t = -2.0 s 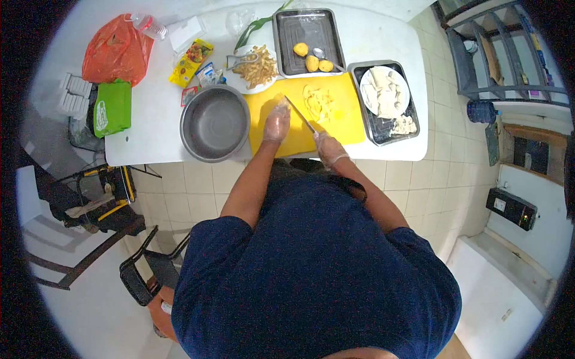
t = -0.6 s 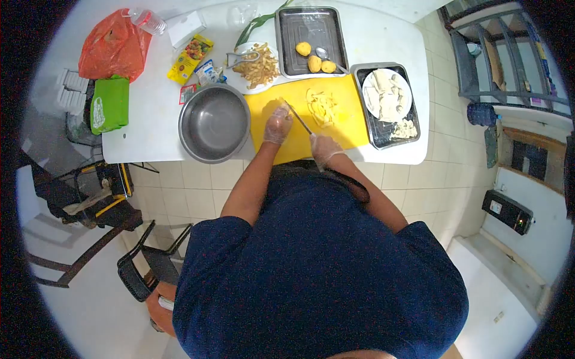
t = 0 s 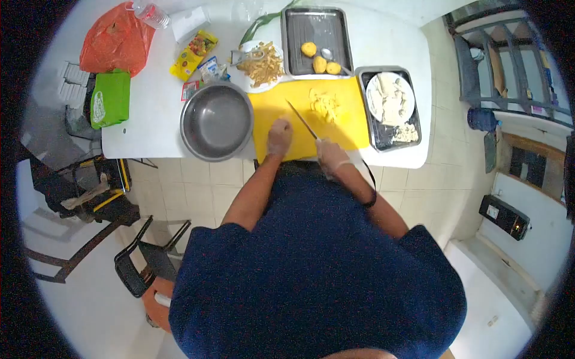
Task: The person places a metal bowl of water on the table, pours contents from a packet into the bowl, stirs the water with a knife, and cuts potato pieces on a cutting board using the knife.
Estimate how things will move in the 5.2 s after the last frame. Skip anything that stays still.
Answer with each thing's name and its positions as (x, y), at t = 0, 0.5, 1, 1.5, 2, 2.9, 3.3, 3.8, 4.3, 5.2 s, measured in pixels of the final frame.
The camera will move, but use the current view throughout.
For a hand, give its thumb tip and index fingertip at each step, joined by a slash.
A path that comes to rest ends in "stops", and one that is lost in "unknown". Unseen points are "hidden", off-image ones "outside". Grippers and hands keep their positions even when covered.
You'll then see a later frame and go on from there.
kitchen knife: (306, 125) (328, 117) (322, 120) (330, 120) (314, 128) (317, 133) (315, 132) (309, 124) (311, 129) (305, 128)
peeled potato piece: (284, 118) (315, 110) (302, 110) (308, 107) (298, 118) (301, 120) (302, 120) (297, 115) (304, 120) (300, 120)
left hand: (291, 128)/(288, 125) (318, 121)/(316, 109) (305, 119)/(300, 108) (313, 117)/(307, 113) (301, 124)/(296, 129) (303, 122)/(301, 130) (302, 122)/(301, 127) (292, 116)/(291, 116) (296, 111)/(295, 110) (295, 113)/(295, 113)
right hand: (317, 143)/(323, 148) (338, 136)/(342, 143) (331, 139)/(335, 145) (337, 139)/(339, 145) (320, 147)/(324, 151) (324, 155)/(327, 156) (319, 151)/(323, 153) (314, 142)/(319, 144) stops

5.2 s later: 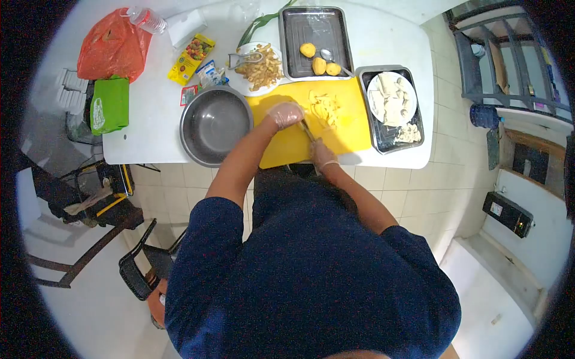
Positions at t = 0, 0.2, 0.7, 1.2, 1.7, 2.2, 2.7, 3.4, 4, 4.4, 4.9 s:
kitchen knife: (306, 131) (309, 129) (323, 128) (328, 132) (331, 133) (329, 127) (316, 134) (319, 137) (313, 128) (318, 126) (316, 133)
peeled potato piece: hidden hidden (312, 122) (304, 116) (297, 111) (279, 117) stops
left hand: (295, 117)/(295, 116) (299, 110)/(298, 105) (309, 130)/(300, 117) (298, 127)/(302, 116) (300, 119)/(294, 117) (306, 126)/(300, 120) (304, 123)/(300, 122) (307, 125)/(303, 125) stops
right hand: (311, 146)/(317, 146) (311, 146)/(314, 146) (329, 145)/(330, 148) (332, 150)/(333, 150) (334, 152)/(335, 149) (333, 147)/(333, 147) (322, 150)/(328, 154) (325, 156)/(327, 158) (318, 145)/(323, 146) (327, 146)/(330, 146) (323, 149)/(327, 154)

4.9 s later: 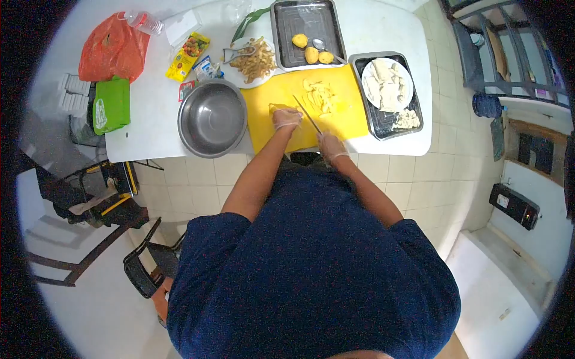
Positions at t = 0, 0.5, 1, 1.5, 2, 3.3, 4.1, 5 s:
right hand: (318, 136)/(323, 142) (318, 139)/(322, 144) (318, 142)/(322, 146) (310, 131)/(317, 132) (323, 145)/(325, 138) (312, 146)/(319, 144) (306, 138)/(314, 140) (309, 134)/(314, 137)

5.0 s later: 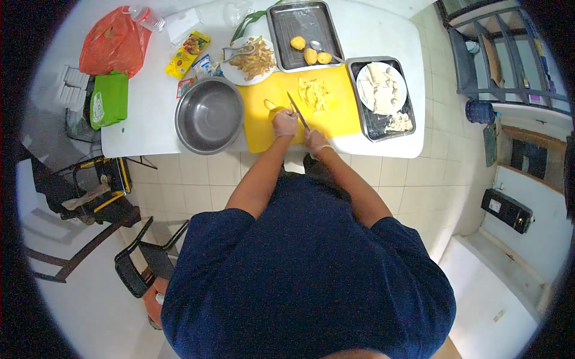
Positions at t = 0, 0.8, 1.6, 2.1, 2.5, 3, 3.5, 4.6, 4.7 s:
kitchen knife: (301, 116) (302, 119) (304, 123) (304, 119) (306, 120) (303, 120) (303, 122) (311, 132) (311, 131)
right hand: (303, 133)/(308, 137) (307, 132)/(311, 136) (312, 134)/(315, 135) (308, 129)/(313, 132) (311, 133)/(316, 136) (310, 135)/(316, 138) (309, 134)/(315, 137) (319, 150)/(322, 151) (317, 151)/(321, 153)

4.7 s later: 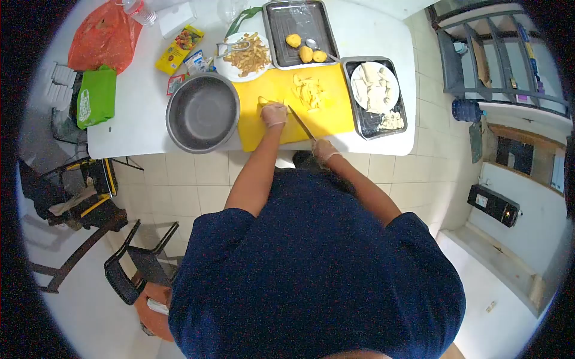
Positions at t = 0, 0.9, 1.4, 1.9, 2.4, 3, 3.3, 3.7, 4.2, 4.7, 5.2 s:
kitchen knife: (306, 129) (300, 119) (307, 126) (300, 123) (300, 124) (293, 115) (303, 129) (319, 127) (334, 128) (324, 128) (313, 129)
left hand: (282, 107)/(281, 107) (278, 105)/(277, 111) (283, 108)/(284, 108) (283, 108)/(282, 110) (284, 106)/(281, 110) (282, 106)/(281, 109) (281, 105)/(280, 108) (281, 104)/(280, 106) (303, 117)/(307, 111) (308, 117)/(306, 115) (285, 111)/(284, 115)
right hand: (313, 149)/(315, 151) (306, 134)/(310, 136) (315, 142)/(321, 147) (306, 138)/(313, 143) (306, 138)/(312, 142) (301, 129)/(304, 131) (311, 150)/(312, 148) (326, 143)/(332, 147) (337, 143)/(342, 148) unknown

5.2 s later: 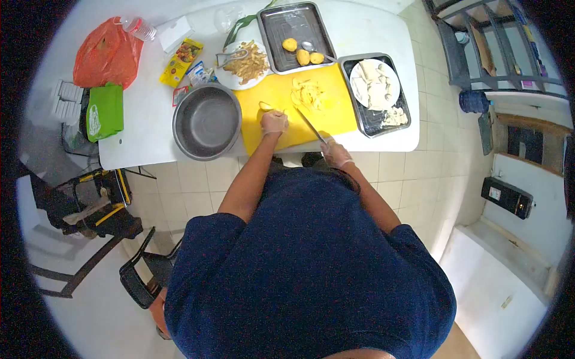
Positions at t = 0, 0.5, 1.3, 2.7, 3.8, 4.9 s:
kitchen knife: (314, 130) (299, 121) (299, 120) (314, 133) (301, 123) (311, 127)
left hand: (286, 114)/(285, 119) (280, 108)/(281, 114) (285, 111)/(283, 115) (285, 108)/(284, 111) (282, 110)/(282, 112) (276, 104)/(273, 102)
right hand: (323, 145)/(330, 149) (306, 135)/(309, 137) (308, 134)/(312, 137) (325, 149)/(328, 151) (312, 136)/(315, 137) (324, 144)/(326, 145)

